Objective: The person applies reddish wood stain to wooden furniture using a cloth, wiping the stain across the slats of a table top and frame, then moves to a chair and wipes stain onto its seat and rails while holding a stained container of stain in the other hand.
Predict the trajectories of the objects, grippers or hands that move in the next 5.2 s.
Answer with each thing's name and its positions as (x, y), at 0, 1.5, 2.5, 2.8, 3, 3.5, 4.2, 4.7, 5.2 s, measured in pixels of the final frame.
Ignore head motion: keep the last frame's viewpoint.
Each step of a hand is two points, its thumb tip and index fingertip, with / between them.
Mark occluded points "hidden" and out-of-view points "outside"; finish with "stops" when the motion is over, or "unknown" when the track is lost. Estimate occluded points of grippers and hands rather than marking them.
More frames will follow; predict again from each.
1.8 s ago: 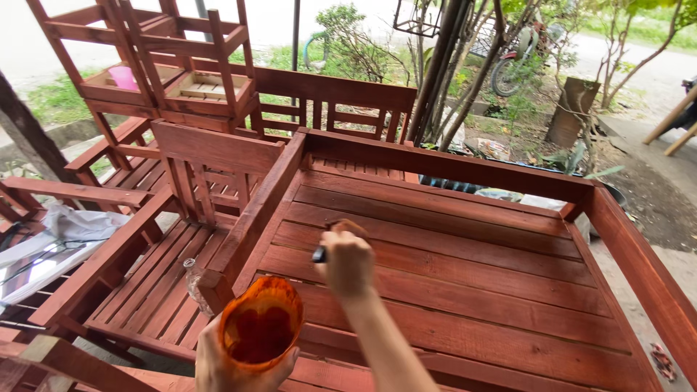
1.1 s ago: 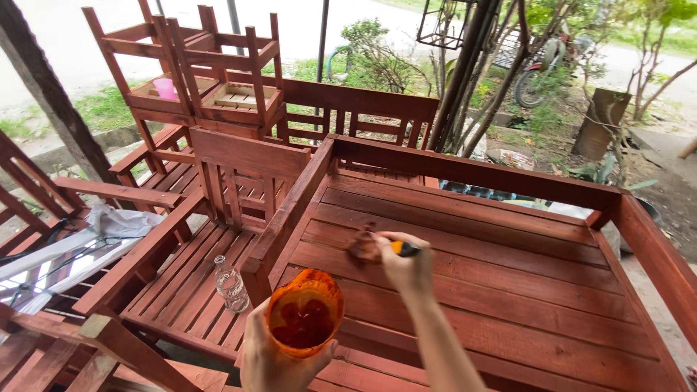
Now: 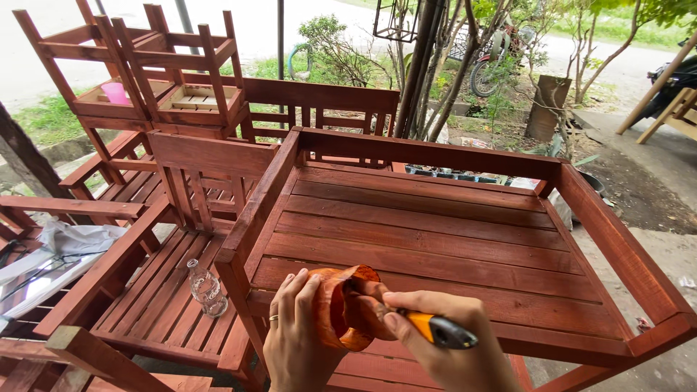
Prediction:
orange stained plastic container: (344, 308) (293, 316) (281, 320) (259, 328) (272, 321) (306, 309) (333, 300) (236, 334) (244, 336)
cloth-wrapped brush with yellow and black handle: (405, 319) (423, 261) (422, 263) (312, 251) (433, 267) (516, 286) (567, 284) (316, 257) (381, 252)
left hand: (354, 315)/(314, 275) (320, 341)/(260, 298) (307, 349)/(254, 300) (287, 351)/(229, 312) (300, 348)/(245, 304) (334, 338)/(281, 292) (360, 331)/(307, 282) (277, 352)/(205, 327) (281, 352)/(208, 332)
right hand: (389, 317)/(385, 296) (417, 260)/(419, 253) (408, 273)/(409, 263) (308, 254)/(306, 243) (427, 263)/(432, 256) (511, 286)/(508, 281) (559, 288)/(561, 282) (305, 264)/(307, 260) (379, 245)/(376, 240)

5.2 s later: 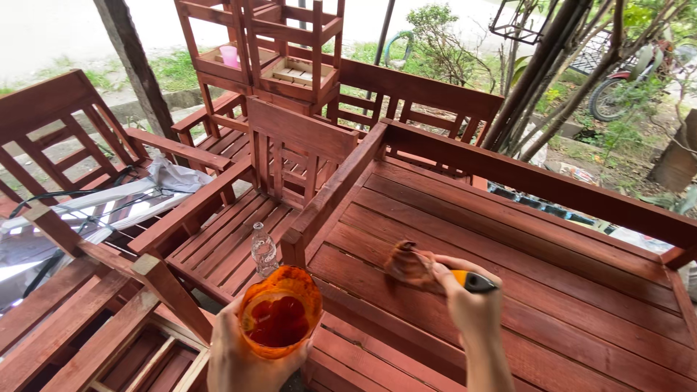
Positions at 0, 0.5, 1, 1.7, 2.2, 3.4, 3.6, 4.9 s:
orange stained plastic container: (280, 313) (298, 312) (299, 323) (298, 323) (331, 309) (379, 276) (380, 275) (383, 272)
cloth-wrapped brush with yellow and black handle: (436, 272) (367, 244) (357, 223) (360, 216) (468, 278) (478, 304) (478, 304) (508, 302)
left hand: (309, 339)/(250, 297) (323, 342)/(268, 294) (327, 346)/(268, 298) (328, 348)/(270, 298) (352, 338)/(305, 282) (391, 310)/(359, 247) (386, 306)/(360, 247) (402, 306)/(352, 256)
right hand: (436, 264)/(433, 257) (364, 241)/(362, 234) (355, 220)/(354, 215) (361, 210)/(363, 203) (469, 273)/(471, 266) (491, 315)/(492, 289) (504, 311)/(490, 292) (551, 308)/(520, 295)

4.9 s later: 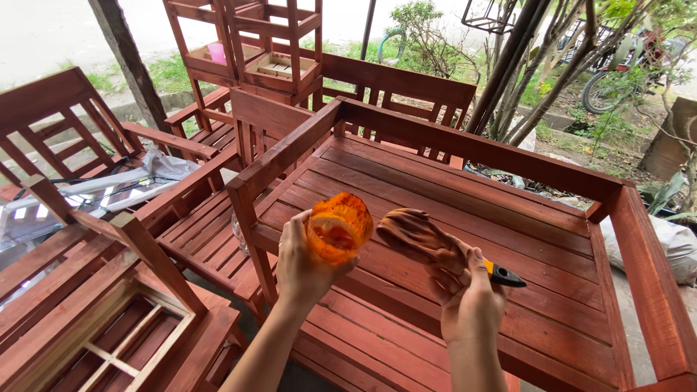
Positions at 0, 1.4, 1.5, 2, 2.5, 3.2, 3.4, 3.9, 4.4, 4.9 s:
orange stained plastic container: (339, 229) (322, 194) (320, 192) (304, 202) (312, 223) (259, 231) (267, 234) (230, 262) (287, 253) (333, 266)
cloth-wrapped brush with yellow and black handle: (444, 249) (435, 251) (440, 248) (423, 242) (576, 323) (334, 228) (430, 269) (321, 213) (418, 251) (609, 338)
left hand: (355, 258)/(310, 215) (341, 217)/(308, 182) (340, 217)/(305, 182) (325, 228)/(290, 197) (332, 253)/(304, 215) (284, 264)/(243, 231) (288, 266)/(248, 231) (252, 292)/(213, 255) (306, 283)/(273, 241) (349, 302)/(322, 248)
right hand: (478, 251)/(455, 243) (467, 253)/(445, 245) (474, 250)/(449, 240) (438, 235)/(438, 236) (576, 308)/(584, 312) (341, 219)/(339, 220) (436, 255)/(441, 260) (331, 199)/(331, 204) (425, 238)/(429, 244) (604, 337)/(606, 334)

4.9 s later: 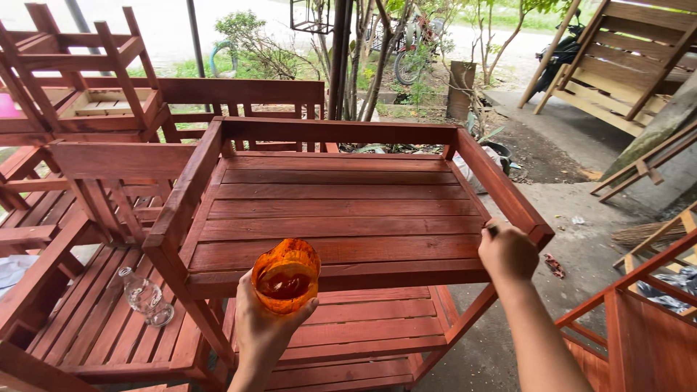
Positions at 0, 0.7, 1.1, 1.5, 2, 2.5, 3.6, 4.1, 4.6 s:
orange stained plastic container: (285, 277) (304, 275) (322, 264) (305, 270) (287, 283) (209, 315) (238, 306) (294, 301) (206, 346)
cloth-wrapped brush with yellow and black handle: (491, 231) (482, 244) (466, 253) (395, 280) (474, 266) (292, 301) (438, 305) (472, 299) (325, 309)
left hand: (315, 299)/(267, 266) (328, 301)/(283, 261) (346, 294)/(304, 254) (332, 298)/(285, 260) (315, 312)/(266, 274) (244, 342)/(185, 316) (273, 331)/(216, 297) (326, 328)/(270, 301) (253, 366)/(185, 351)
right hand: (488, 231)/(489, 229) (473, 250)/(472, 242) (461, 264)/(458, 254) (400, 301)/(394, 283) (465, 274)/(466, 266) (283, 315)/(283, 299) (440, 307)/(444, 300) (466, 297)/(465, 295) (316, 320)/(315, 311)

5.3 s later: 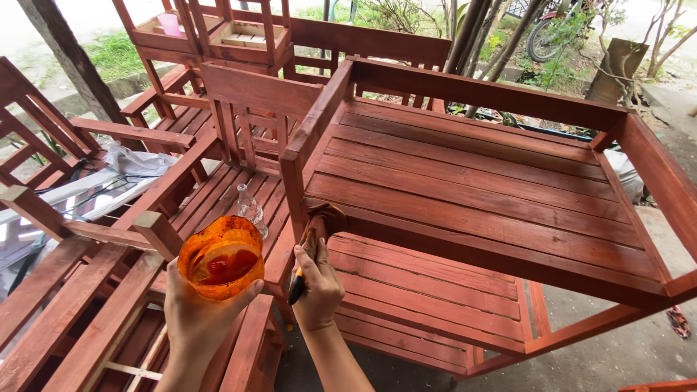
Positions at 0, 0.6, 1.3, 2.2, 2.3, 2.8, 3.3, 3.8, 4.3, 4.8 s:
orange stained plastic container: (221, 258) (240, 253) (461, 281) outside outside outside (640, 212) (590, 163) (539, 146) (580, 214)
cloth-wrapped brush with yellow and black handle: (311, 244) (338, 250) (609, 325) outside outside outside (696, 190) (640, 130) (519, 115) (538, 177)
left hand: (260, 283)/(199, 255) (276, 280)/(215, 249) (481, 318)/(441, 257) outside/(686, 324) outside/(695, 314) outside/(670, 254) (658, 235)/(618, 196) (602, 177)/(571, 150) (552, 155)/(526, 147) (580, 204)/(584, 229)
right hand: (300, 253)/(298, 239) (330, 253)/(331, 247) (609, 330)/(619, 327) outside outside outside outside (662, 122)/(651, 119) (534, 105)/(523, 106) (535, 157)/(530, 162)

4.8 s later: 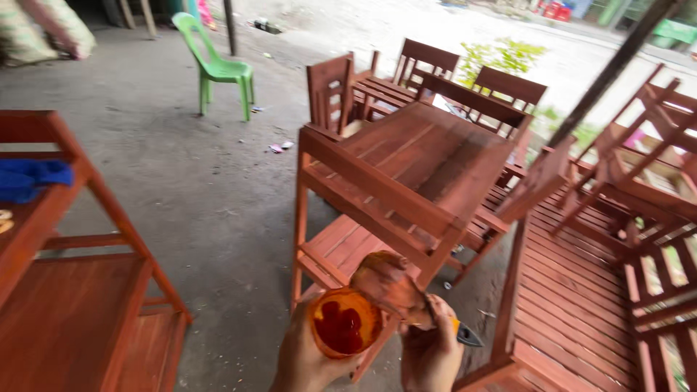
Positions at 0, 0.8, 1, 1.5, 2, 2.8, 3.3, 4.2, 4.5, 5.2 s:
orange stained plastic container: (345, 322) (232, 342) (243, 345) (261, 287) (308, 240) (310, 225) (269, 210) (283, 215) (253, 203) (275, 206)
cloth-wrapped brush with yellow and black handle: (412, 298) (286, 349) (269, 357) (315, 298) (402, 243) (464, 309) (320, 194) (359, 228) (301, 182) (322, 175)
left hand: (360, 355)/(326, 292) (259, 365)/(202, 310) (268, 364)/(211, 310) (282, 310)/(235, 262) (321, 266)/(290, 223) (312, 251)/(306, 207) (277, 235)/(266, 194) (289, 239)/(278, 199) (263, 228)/(245, 192) (282, 230)/(267, 190)
right hand: (444, 308)/(435, 295) (274, 370)/(281, 333) (254, 384)/(255, 346) (311, 314)/(313, 284) (400, 252)/(412, 243) (472, 323)/(481, 323) (309, 201)/(314, 188) (349, 226)/(358, 217) (293, 186)/(299, 169) (317, 182)/(321, 173)

